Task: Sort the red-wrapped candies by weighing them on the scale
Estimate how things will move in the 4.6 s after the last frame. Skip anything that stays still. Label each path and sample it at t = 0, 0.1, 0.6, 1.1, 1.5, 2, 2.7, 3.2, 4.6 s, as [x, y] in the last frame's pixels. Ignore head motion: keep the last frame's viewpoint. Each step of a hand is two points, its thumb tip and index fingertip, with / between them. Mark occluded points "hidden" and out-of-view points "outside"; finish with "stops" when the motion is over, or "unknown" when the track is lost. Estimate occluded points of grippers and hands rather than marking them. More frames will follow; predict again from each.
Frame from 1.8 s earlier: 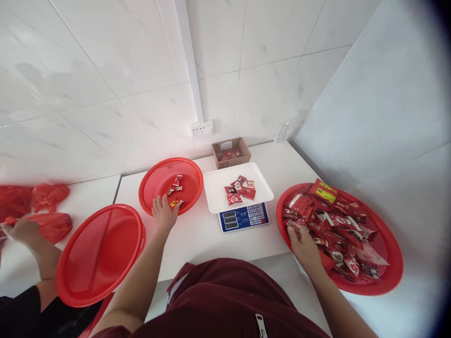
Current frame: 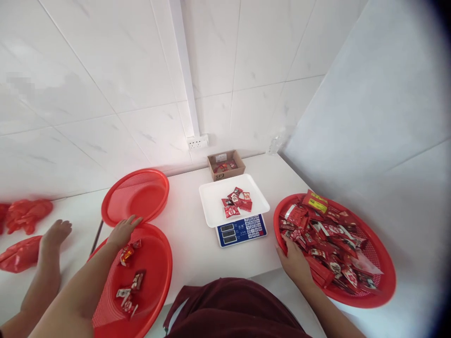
red plastic mesh basket: [130, 280] [124, 280] [118, 258] stops
red plastic mesh basket: [135, 197] [142, 196] [168, 198] stops
small bunch of red and white candies: [230, 207] [230, 207] [230, 207] [231, 206] [206, 192] [169, 200] stops
bunch of red-wrapped candies: [242, 200] [242, 200] [242, 200] [242, 200] [242, 200] [242, 200] [246, 198] [192, 191] [178, 213]
left hand: [128, 233]/[142, 219] [130, 233]/[144, 221] [182, 213]/[187, 207] [237, 212]/[234, 198] [214, 198]/[214, 190] [231, 202]/[224, 188] [250, 201]/[248, 197] [195, 192]/[196, 189] [146, 227]/[143, 212]
right hand: [278, 244]/[280, 235] [278, 244]/[280, 235] [278, 244]/[279, 235] [277, 244]/[280, 236] [277, 244]/[279, 236] [277, 244]/[279, 236] [278, 245]/[280, 237] [277, 245]/[280, 236] [299, 234]/[298, 226]

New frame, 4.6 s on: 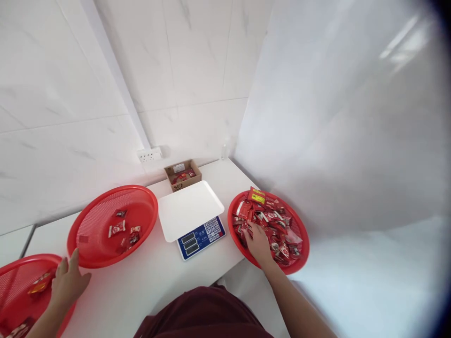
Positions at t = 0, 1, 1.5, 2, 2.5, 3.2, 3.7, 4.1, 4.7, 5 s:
red and white candy packet: hidden [271, 217] [197, 230] [183, 217] stops
square red candy packet: hidden hidden hidden [215, 208] [192, 210] stops
small red-wrapped candies: hidden hidden hidden hidden [196, 247] [192, 263] stops
left hand: [85, 267]/[80, 248] [186, 250]/[188, 239] [198, 230]/[202, 231] [189, 237]/[192, 239] [191, 248]/[194, 252] [191, 253]/[192, 253] [193, 255]/[193, 255] stops
right hand: [246, 229]/[246, 221] [273, 219]/[271, 219] [211, 232]/[212, 229] [206, 209]/[209, 208] [190, 255]/[191, 239] [262, 234]/[261, 234] [266, 246]/[264, 232] [272, 228]/[269, 227] [266, 239]/[260, 233] [265, 235]/[265, 232]

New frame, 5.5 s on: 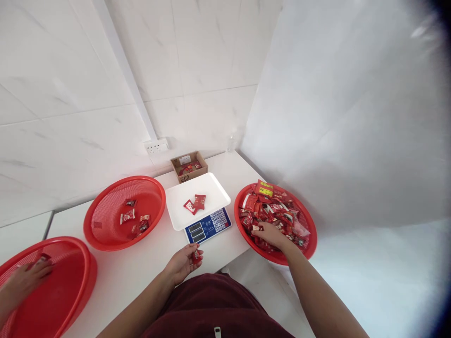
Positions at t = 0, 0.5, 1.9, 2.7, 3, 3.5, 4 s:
red plastic mesh basket: [125, 213] [125, 213] [125, 213] [125, 213] [125, 213] [125, 213] [131, 221]
small red-wrapped candies: [197, 256] [190, 256] [190, 258] [191, 257] [197, 258] [232, 243] [253, 240]
large red candy packets: [257, 228] [213, 203] [208, 203] stops
left hand: [197, 246]/[197, 246] [190, 246]/[190, 247] [193, 256]/[190, 251] [197, 252]/[195, 251] [204, 255]/[201, 253] [190, 239]/[186, 224] [100, 249]/[79, 250]
right hand: [253, 232]/[258, 233] [216, 198]/[219, 200] [210, 205]/[210, 199] [233, 239]/[231, 231] [231, 251]/[228, 245] [231, 235]/[228, 236] [255, 232]/[253, 234]

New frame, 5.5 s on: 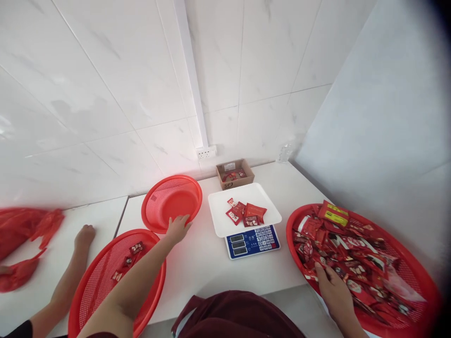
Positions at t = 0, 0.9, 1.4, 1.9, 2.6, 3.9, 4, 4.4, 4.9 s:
red and white candy packet: [233, 216] [211, 201] hidden hidden hidden hidden hidden hidden hidden
square red candy packet: [239, 209] [213, 198] hidden hidden hidden hidden hidden hidden hidden
large red candy packets: [254, 215] [254, 215] [254, 215] [262, 212] [199, 197] [171, 210] stops
handful of red and white candies: hidden hidden hidden hidden hidden [368, 250] [341, 245] [274, 239] [250, 216]
dark red candy with white label: hidden hidden hidden hidden hidden hidden hidden [253, 246] [231, 250]
left hand: [191, 221]/[190, 217] [210, 209]/[215, 202] [225, 208]/[219, 198] [267, 220]/[258, 205] [205, 197]/[196, 193] [274, 254]/[270, 246] [280, 244]/[279, 241] [253, 235]/[256, 237] [229, 240]/[231, 240]
right hand: [316, 264]/[312, 266] [315, 264]/[310, 265] [314, 263]/[309, 265] [315, 262]/[309, 262] [312, 261]/[307, 259] [352, 245]/[362, 243] [327, 243]/[332, 238] [266, 234]/[265, 230] [248, 215]/[251, 207]

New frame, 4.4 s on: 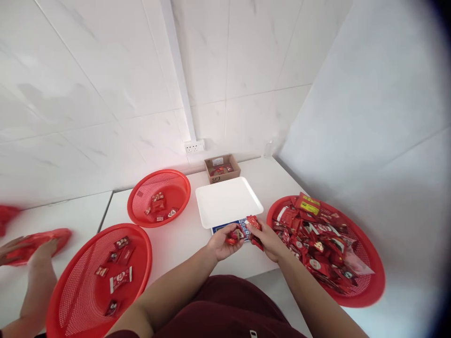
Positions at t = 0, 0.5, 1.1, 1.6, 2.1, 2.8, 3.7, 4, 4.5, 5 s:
handful of red and white candies: [254, 227] [234, 208] [229, 208] [226, 209] stops
dark red candy with white label: [235, 235] [215, 240] [222, 242] [226, 244] [218, 244] [237, 234] [242, 207] stops
small red and orange candy: hidden [210, 247] [214, 252] [214, 256] [207, 256] [216, 255] [219, 266] [222, 267] [218, 261] [224, 253]
left hand: [236, 225]/[238, 226] [213, 230]/[215, 230] [218, 238]/[217, 234] [220, 241]/[218, 238] [212, 241]/[211, 238] [222, 238]/[219, 236] [233, 252]/[229, 249] [240, 254]/[235, 252] [221, 261]/[222, 244] [232, 258]/[227, 245]
right hand: [246, 223]/[246, 220] [233, 207]/[236, 200] [235, 211]/[235, 204] [230, 218]/[225, 212] [233, 204]/[231, 198] [234, 227]/[233, 229] [230, 256]/[230, 260] [234, 261]/[235, 262] [240, 214]/[239, 209] [220, 266]/[216, 251]

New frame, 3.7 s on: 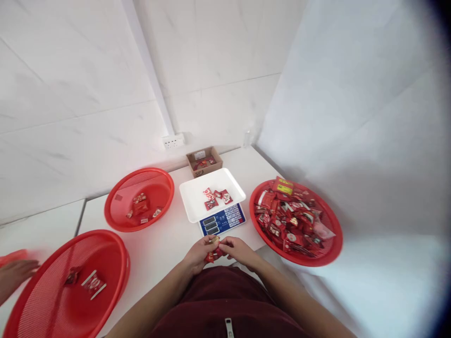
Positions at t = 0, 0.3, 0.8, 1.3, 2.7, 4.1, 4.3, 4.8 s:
red plastic mesh basket: [140, 199] [140, 199] [140, 199] [140, 199] [140, 199] [142, 199] [145, 202] [137, 273]
red plastic mesh basket: [69, 289] [69, 289] [69, 289] [69, 289] [69, 289] [69, 289] [69, 289] [79, 227]
small red and orange candy: [210, 257] [213, 258] [209, 253] [214, 243] [224, 197] [204, 193] stops
left hand: [222, 241]/[218, 239] [228, 242]/[224, 241] [211, 252]/[211, 236] [222, 247]/[216, 236] [189, 232]/[189, 226] [133, 221]/[111, 220] [128, 227]/[104, 226] [104, 247]/[109, 225]
right hand: [219, 246]/[219, 250] [223, 249]/[225, 250] [226, 204]/[225, 200] [210, 257]/[206, 243] [229, 198]/[230, 192] [255, 225]/[252, 213] stops

